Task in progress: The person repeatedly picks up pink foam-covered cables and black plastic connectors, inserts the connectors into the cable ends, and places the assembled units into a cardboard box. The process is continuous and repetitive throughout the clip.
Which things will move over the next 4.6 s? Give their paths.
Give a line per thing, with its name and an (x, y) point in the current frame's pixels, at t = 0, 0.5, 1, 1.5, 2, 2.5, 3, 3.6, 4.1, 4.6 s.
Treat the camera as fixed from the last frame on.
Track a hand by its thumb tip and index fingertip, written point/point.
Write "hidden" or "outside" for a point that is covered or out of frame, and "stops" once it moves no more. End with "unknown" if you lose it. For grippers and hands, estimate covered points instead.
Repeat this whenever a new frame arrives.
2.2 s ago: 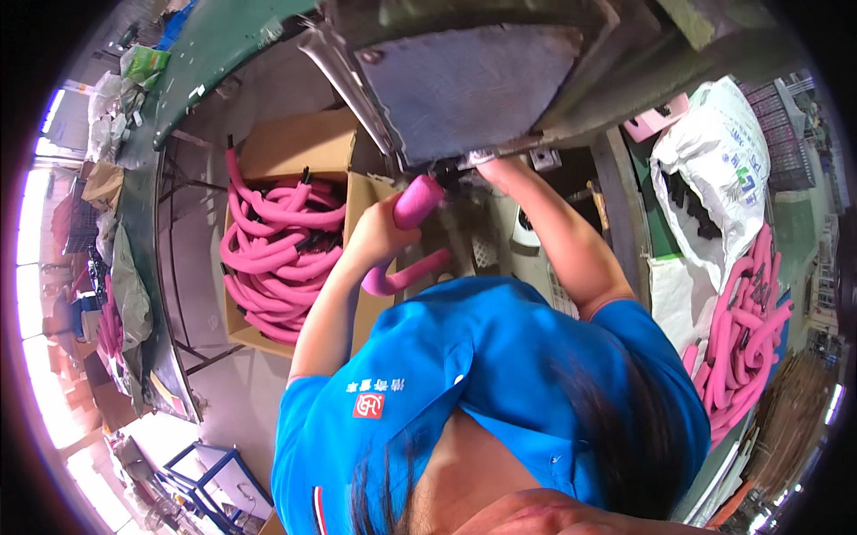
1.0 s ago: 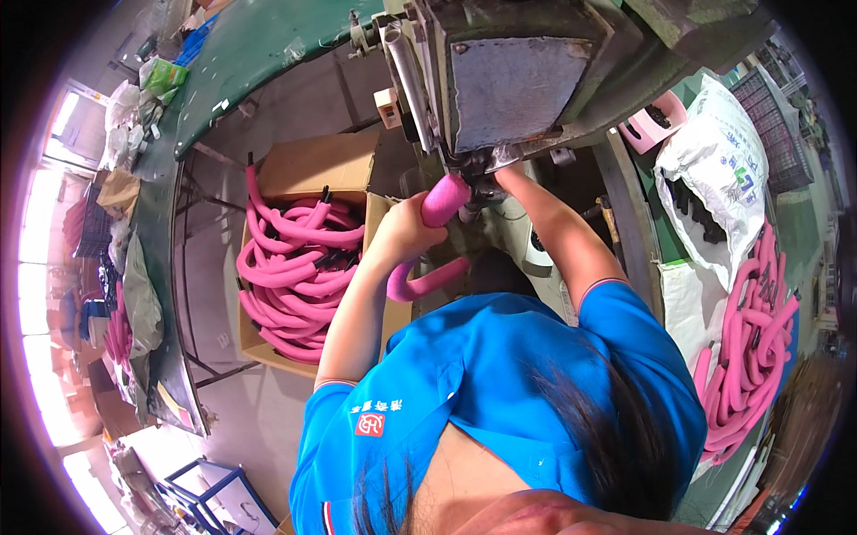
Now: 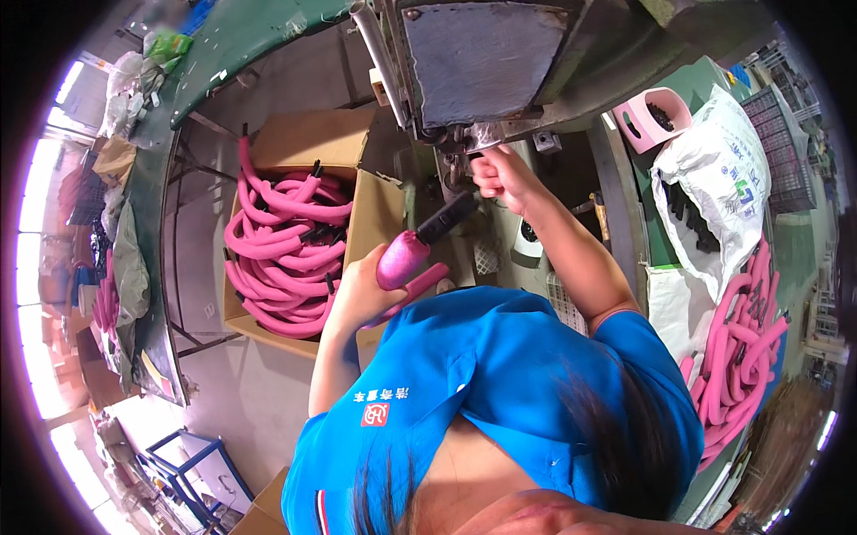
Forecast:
pink foam-covered curved bar: (376, 314) (420, 299) (530, 305) (626, 317) (624, 320) (655, 329) (585, 287) (591, 309) (549, 318) (473, 276)
black plastic connector: (450, 217) (528, 331) (343, 230) hidden hidden hidden hidden hidden hidden hidden
black plastic connector: hidden hidden hidden hidden hidden hidden hidden (661, 266) (626, 265) (522, 229)
left hand: (402, 288)/(395, 260) (479, 329)/(478, 310) (397, 272)/(392, 249) (656, 286)/(646, 204) (654, 286)/(648, 244) (654, 316)/(661, 260) (595, 306)/(582, 279) (602, 335)/(602, 290) (557, 337)/(563, 301) (482, 291)/(488, 256)
right hand: (476, 143)/(481, 159) (529, 297)/(508, 316) (617, 260)/(610, 249) (576, 333)/(578, 318) (579, 343)/(575, 314) (659, 290)/(668, 285) (663, 191)/(670, 190) (678, 256)/(664, 254) (643, 254)/(626, 252) (536, 190)/(526, 210)

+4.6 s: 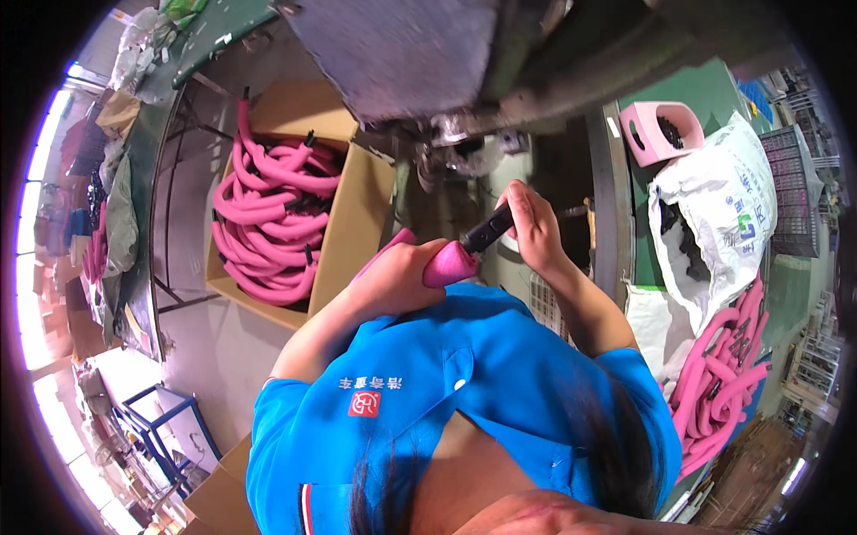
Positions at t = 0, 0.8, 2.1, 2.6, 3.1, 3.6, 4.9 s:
pink foam-covered curved bar: (431, 272) (363, 244) (336, 273) (349, 271) (313, 278) (258, 230) (258, 230)
black plastic connector: (491, 229) (437, 152) (423, 179) (460, 284) (453, 299) hidden hidden
left hand: (441, 287)/(453, 252) (408, 212)/(414, 184) (373, 257)/(385, 219) (409, 316)/(426, 291) (409, 325)/(413, 298) (319, 212)/(304, 178) (506, 321)/(511, 289)
right hand: (511, 190)/(500, 209) (459, 125)/(458, 128) (446, 142)/(442, 142) (463, 220)/(441, 239) (489, 253)/(459, 268) (577, 294)/(578, 288) (659, 229)/(666, 221)

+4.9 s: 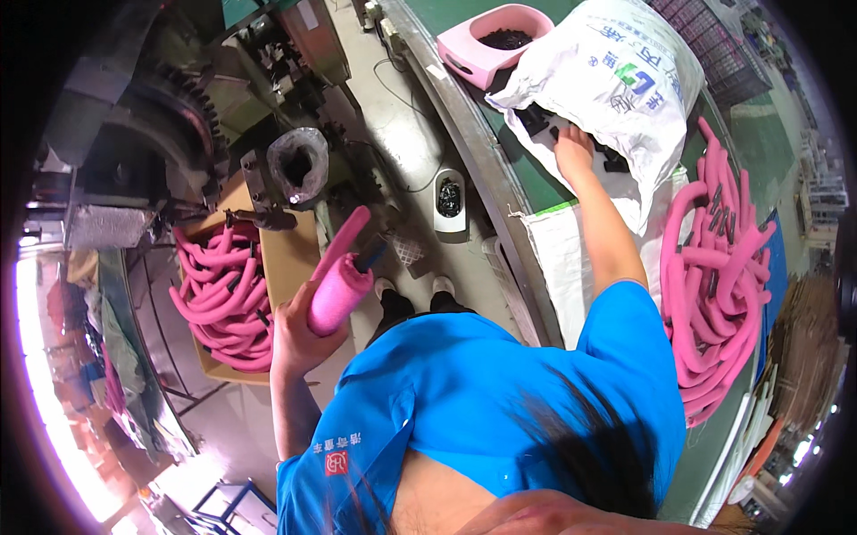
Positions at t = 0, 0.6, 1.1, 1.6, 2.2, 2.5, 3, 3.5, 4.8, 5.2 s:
pink foam-covered curved bar: (323, 301) (347, 314) (313, 327) (243, 260) (255, 306) (256, 305) (251, 307) (252, 305) (269, 321) (320, 320)
black plastic connector: hidden (458, 266) (348, 270) (269, 198) (261, 191) (269, 191) (290, 184) (285, 185) (344, 326) (390, 314)
left hand: (342, 318)/(330, 288) (364, 328)/(364, 293) (325, 338)/(318, 313) (252, 268)/(243, 249) (261, 272)/(263, 258) (264, 264)/(260, 253) (261, 266)/(260, 249) (260, 263)/(257, 249) (315, 350)/(308, 328) (332, 332)/(321, 312)
right hand: (557, 141)/(562, 129) (447, 274)/(419, 258) (328, 216)/(348, 253) (283, 170)/(275, 157) (266, 164)/(271, 172) (273, 158)/(280, 176) (302, 154)/(311, 151) (307, 155)/(308, 143) (306, 250)/(299, 293) (393, 230)/(371, 261)

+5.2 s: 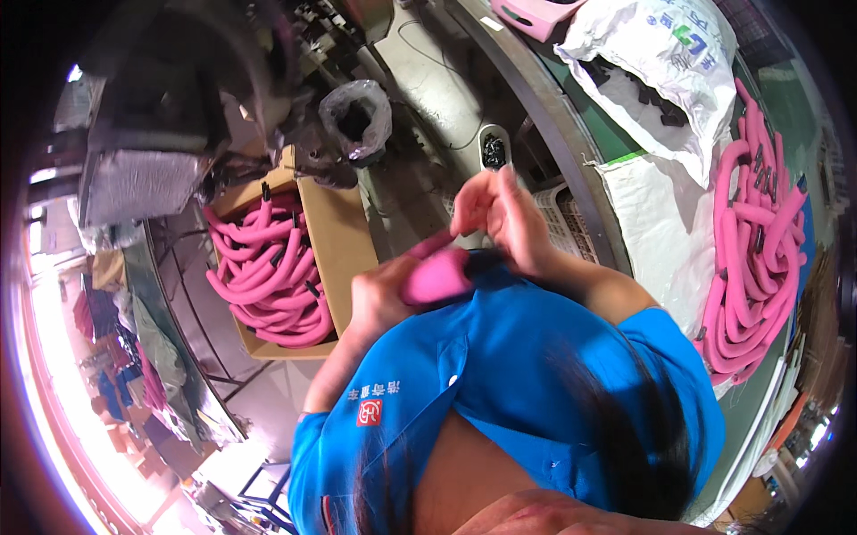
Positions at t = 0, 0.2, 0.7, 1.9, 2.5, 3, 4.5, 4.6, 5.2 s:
pink foam-covered curved bar: (408, 278) (427, 245) (512, 245) (485, 255) (463, 274) (490, 305) (318, 255) stops
black plastic connector: (487, 266) (246, 260) hidden (508, 114) (509, 129) (570, 133) hidden hidden hidden
black plastic connector: hidden hidden hidden hidden hidden (599, 200) (315, 160) stops
left hand: (423, 291)/(409, 269) (343, 273)/(329, 257) (481, 206)/(418, 121) (520, 232)/(478, 151) (485, 310)/(450, 219) (509, 353)/(513, 277) (334, 223)/(319, 180) stops
right hand: (501, 173)/(473, 208) (534, 161)/(536, 153) (491, 275)/(492, 257) (474, 278)/(457, 237) (602, 88)/(603, 77) (613, 171)/(577, 191) (311, 117)/(314, 103) (331, 106)/(338, 98) (363, 105)/(372, 95)

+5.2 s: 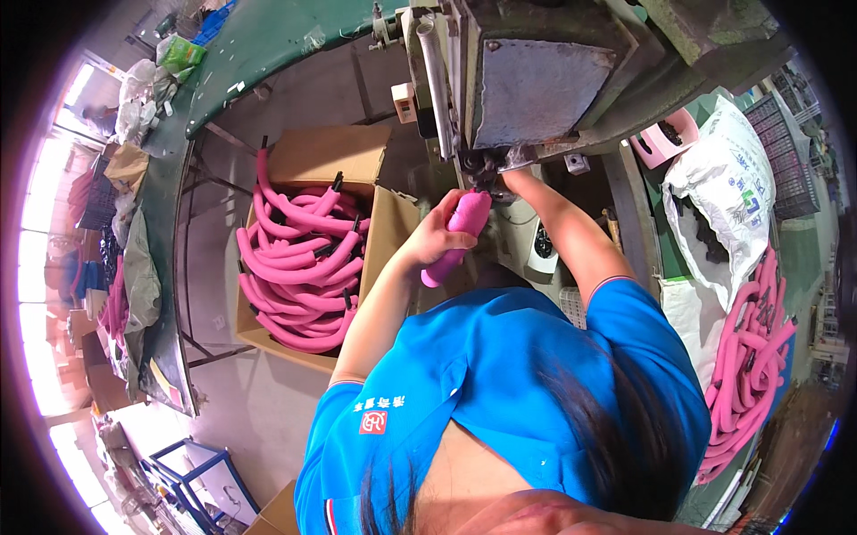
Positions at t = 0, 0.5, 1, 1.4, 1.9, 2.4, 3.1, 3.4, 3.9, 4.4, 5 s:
pink foam-covered curved bar: (435, 273) (413, 283) (400, 342) (417, 339) (416, 351) (420, 351) (435, 338) (478, 298) (494, 307) (254, 323) (302, 272)
black plastic connector: hidden hidden hidden hidden hidden hidden hidden (560, 186) (584, 209) (258, 227) hidden
black plastic connector: (483, 178) (482, 187) (446, 261) (467, 259) (451, 266) (449, 274) (466, 272) (496, 219) (515, 239) (320, 256) hidden
left hand: (475, 243)/(477, 199) (451, 264)/(460, 211) (428, 335)/(430, 285) (444, 339)/(449, 288) (441, 347)/(437, 294) (442, 353)/(437, 300) (449, 359)/(442, 298) (481, 334)/(472, 261) (502, 334)/(498, 280) (318, 317)/(308, 276) (388, 301)/(386, 277)
right hand: (491, 152)/(496, 147) (497, 156)/(503, 150) (508, 160)/(518, 171) (506, 153)/(516, 162) (497, 198)/(492, 190) (492, 155)/(498, 148) (538, 172)/(535, 171) (524, 299)/(528, 292) (538, 293)/(539, 290) (522, 199)/(514, 195) (483, 172)/(489, 186)

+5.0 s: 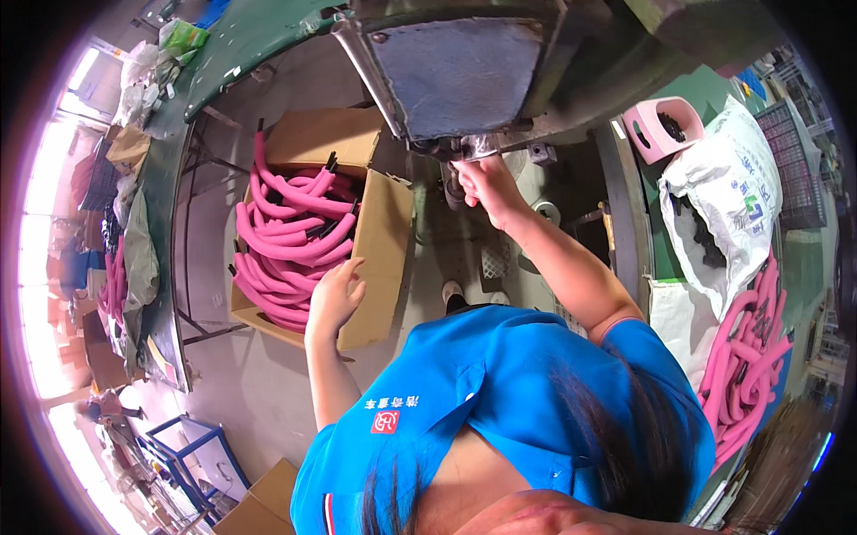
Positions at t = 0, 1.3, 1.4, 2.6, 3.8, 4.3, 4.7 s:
pink foam-covered curved bar: hidden (655, 343) (625, 336) (537, 279) (399, 262) (389, 267) (388, 270)
black plastic connector: hidden hidden hidden (645, 258) (458, 167) (471, 166) (471, 166)
left hand: (366, 284)/(365, 260) (656, 341)/(666, 297) (647, 322)/(653, 292) (548, 294)/(552, 258) (435, 225)/(430, 202) (427, 217)/(427, 194) (430, 220)/(428, 195)
right hand: (463, 159)/(469, 174) (639, 331)/(657, 321) (620, 335)/(631, 319) (660, 255)/(639, 241) (479, 134)/(479, 121) (488, 139)/(490, 132) (483, 142)/(493, 136)

